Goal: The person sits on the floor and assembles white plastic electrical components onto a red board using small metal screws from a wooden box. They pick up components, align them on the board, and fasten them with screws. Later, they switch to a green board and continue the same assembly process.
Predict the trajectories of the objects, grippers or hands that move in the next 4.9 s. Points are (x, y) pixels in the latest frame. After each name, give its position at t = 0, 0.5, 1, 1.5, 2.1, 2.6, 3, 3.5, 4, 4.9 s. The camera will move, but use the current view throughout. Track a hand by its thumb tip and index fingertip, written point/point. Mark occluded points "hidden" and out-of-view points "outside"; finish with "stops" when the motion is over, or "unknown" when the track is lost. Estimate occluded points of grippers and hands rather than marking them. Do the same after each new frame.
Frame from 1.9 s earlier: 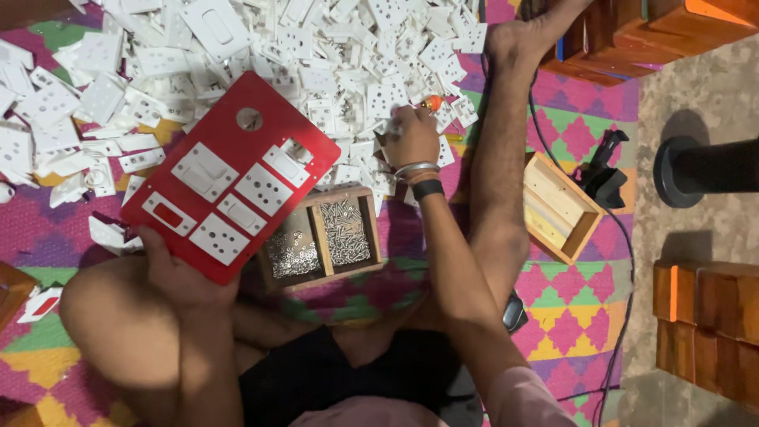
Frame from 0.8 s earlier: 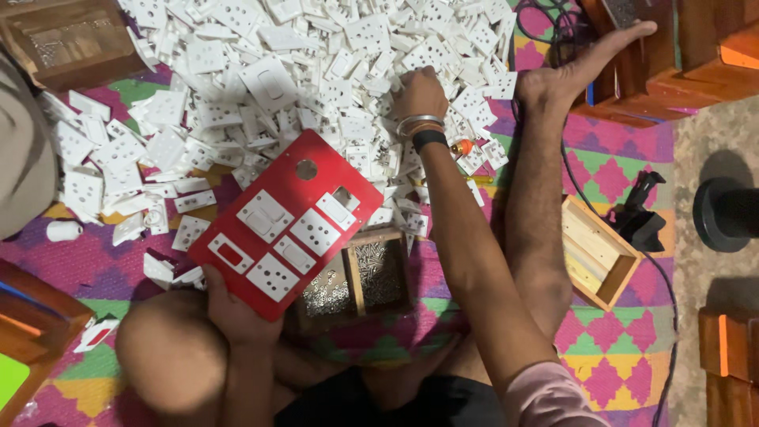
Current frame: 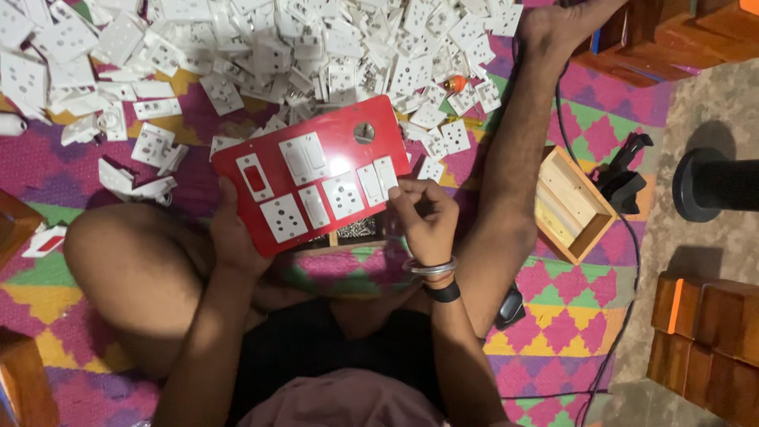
red switchboard panel: (313, 174) (299, 156) (289, 155) (290, 162) (300, 166) (306, 173) (305, 176) (303, 173) (307, 173) (291, 160)
white rocker switch: (387, 177) (372, 157) (362, 151) (363, 158) (374, 165) (378, 170) (376, 174) (376, 171) (378, 171) (363, 155)
left hand: (220, 183)/(258, 163) (196, 180)/(236, 153) (188, 179)/(222, 152) (193, 180)/(230, 153) (206, 177)/(246, 154) (214, 184)/(255, 161) (214, 185)/(255, 163) (210, 187)/(250, 165) (217, 188)/(254, 165) (196, 183)/(229, 157)
right hand: (395, 188)/(398, 181) (399, 195)/(401, 191) (352, 225)/(354, 221) (385, 219)/(382, 209) (400, 199)/(397, 193) (395, 191)/(393, 185) (388, 190)/(406, 175) (390, 188)/(388, 174) (387, 182)/(394, 170) (348, 226)/(340, 216)

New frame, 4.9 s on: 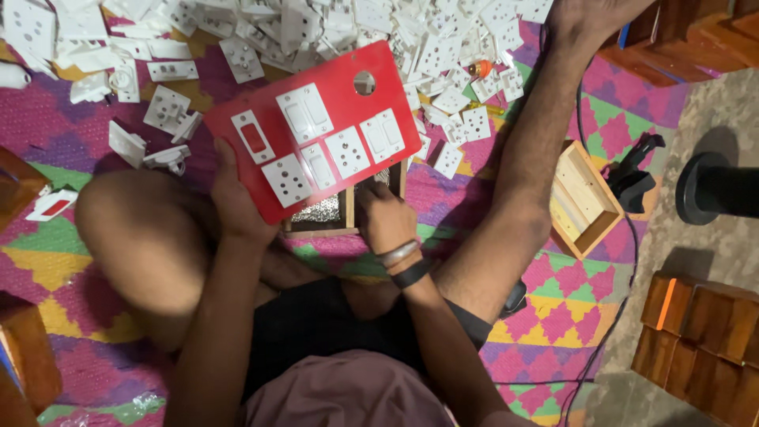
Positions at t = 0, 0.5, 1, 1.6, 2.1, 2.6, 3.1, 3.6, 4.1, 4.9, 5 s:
red switchboard panel: (315, 130) (318, 132) (324, 136) (332, 144) (334, 148) (310, 124) (327, 141) (341, 155) (343, 160) (344, 170) (346, 170)
white rocker switch: (391, 133) (395, 135) (402, 140) (406, 147) (408, 150) (386, 120) (404, 146) (416, 165) (420, 175) (416, 185) (416, 185)
small metal screw: hidden hidden hidden hidden hidden hidden (407, 179) (416, 148) hidden hidden hidden
left hand: (216, 144)/(251, 120) (220, 146)/(261, 123) (230, 148)/(268, 126) (240, 151)/(285, 130) (241, 157)/(285, 135) (207, 145)/(244, 117) (228, 149)/(269, 130) (248, 150)/(294, 133) (247, 156)/(292, 139) (250, 161)/(292, 147) (250, 160)/(292, 147)
right hand: (365, 205)/(357, 194) (387, 200)/(389, 194) (407, 178)/(403, 177) (401, 173)/(404, 167) (404, 173)/(406, 178) (364, 207)/(361, 195) (414, 187)/(416, 185) (424, 156)/(423, 150) (421, 156)/(430, 139) (417, 165)/(422, 150) (413, 167)/(420, 152)

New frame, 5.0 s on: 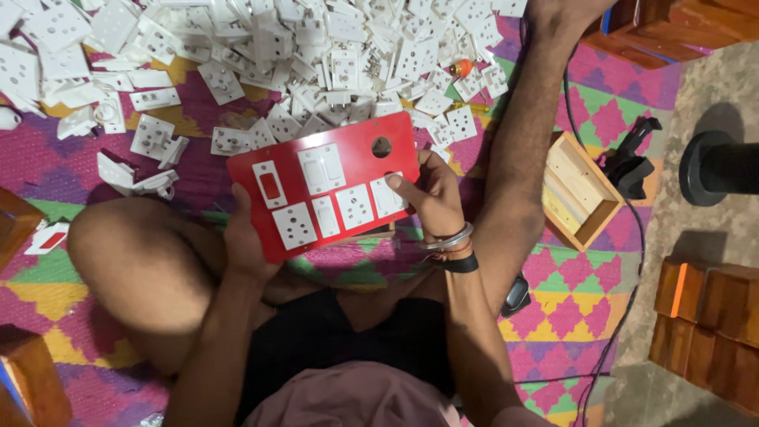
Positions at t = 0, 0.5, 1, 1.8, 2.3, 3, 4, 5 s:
red switchboard panel: (326, 186) (325, 188) (324, 191) (323, 189) (325, 192) (319, 288) (317, 291) (315, 294)
white rocker switch: (396, 195) (397, 195) (395, 199) (394, 196) (396, 198) (384, 282) (375, 291) (373, 291)
left hand: (232, 187)/(273, 169) (229, 189)/(270, 170) (232, 189)/(273, 171) (229, 190)/(272, 171) (231, 195)/(268, 176) (276, 287)/(221, 240) (368, 283)/(339, 245) (361, 286)/(339, 255)
right hand: (391, 177)/(397, 162) (395, 175)/(396, 160) (391, 181)/(397, 168) (390, 175)/(392, 163) (394, 179)/(395, 166) (377, 250)/(383, 247) (375, 288)/(375, 268) (373, 291)/(374, 270)

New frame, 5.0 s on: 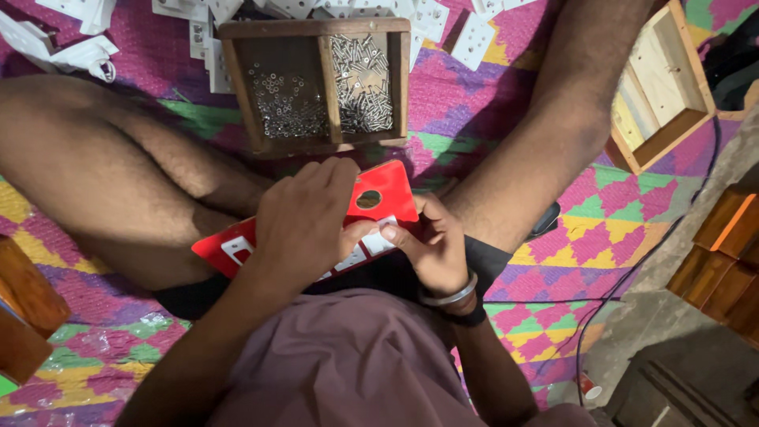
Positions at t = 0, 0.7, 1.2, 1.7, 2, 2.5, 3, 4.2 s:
red switchboard panel: (315, 229) (320, 224) (312, 229) (301, 232) (301, 230) (296, 233) (288, 231) (282, 236)
white rocker switch: (388, 234) (393, 232) (386, 230) (376, 219) (377, 223) (371, 224) (364, 218) (353, 214)
small metal screw: hidden hidden hidden hidden hidden hidden (422, 165) (339, 225)
left hand: (374, 228)/(349, 187) (378, 227)/(351, 183) (374, 226)/(346, 171) (350, 219)/(306, 166) (334, 228)/(300, 170) (329, 228)/(297, 164) (328, 226)/(295, 172) (331, 222)/(300, 174)
right hand: (389, 230)/(393, 205) (390, 226)/(390, 203) (383, 219)/(390, 194) (398, 185)/(385, 170) (372, 131)/(381, 120) (370, 114)/(373, 110) (430, 162)/(445, 162) (351, 233)/(350, 219)

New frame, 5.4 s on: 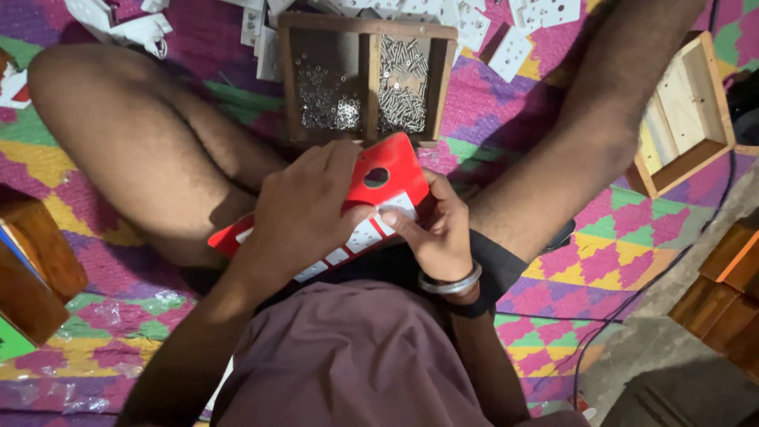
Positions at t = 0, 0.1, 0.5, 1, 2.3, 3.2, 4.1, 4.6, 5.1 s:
red switchboard panel: (330, 217) (326, 220) (328, 217) (334, 218) (336, 215) (338, 217) (342, 212) stops
white rocker switch: (403, 206) (398, 208) (402, 208) (410, 222) (408, 227) (411, 228) stops
left hand: (371, 213)/(352, 165) (372, 211)/(352, 162) (371, 211)/(351, 158) (382, 232)/(362, 160) (382, 227)/(366, 157) (386, 228)/(368, 158) (389, 223)/(370, 151) stops
right hand: (381, 216)/(398, 170) (377, 218)/(400, 172) (383, 216)/(408, 166) (421, 204)/(413, 190) (418, 207)/(408, 195) (420, 208)/(414, 188) (426, 207)/(416, 188) stops

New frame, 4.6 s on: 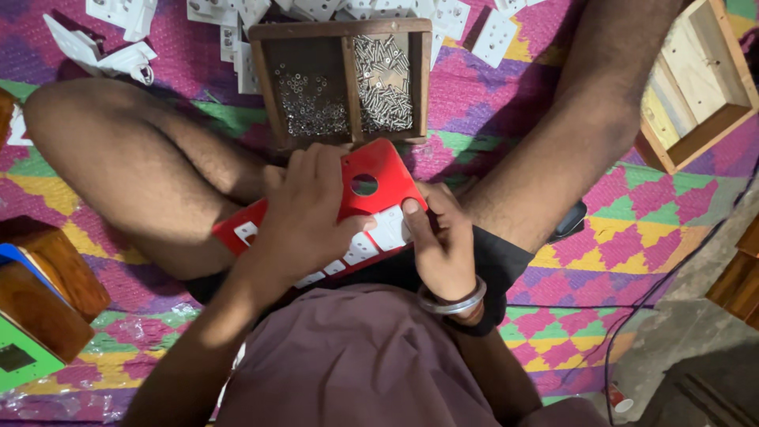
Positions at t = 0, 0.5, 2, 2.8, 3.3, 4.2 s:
red switchboard panel: (327, 217) (329, 219) (295, 208) (252, 186) (290, 234) (291, 248)
white rocker switch: (398, 224) (401, 228) (281, 135) (219, 115) (298, 160) (301, 177)
small metal nut: hidden hidden hidden hidden (300, 176) (297, 192)
left hand: (368, 224)/(350, 155) (369, 225)/(350, 154) (247, 222)/(304, 155) (183, 202)/(197, 176) (261, 251)/(300, 225) (262, 265)/(303, 221)
right hand: (408, 204)/(398, 187) (413, 203)/(402, 189) (399, 78)/(387, 78) (313, 136)/(305, 132) (315, 181)/(307, 175) (309, 196)/(308, 187)

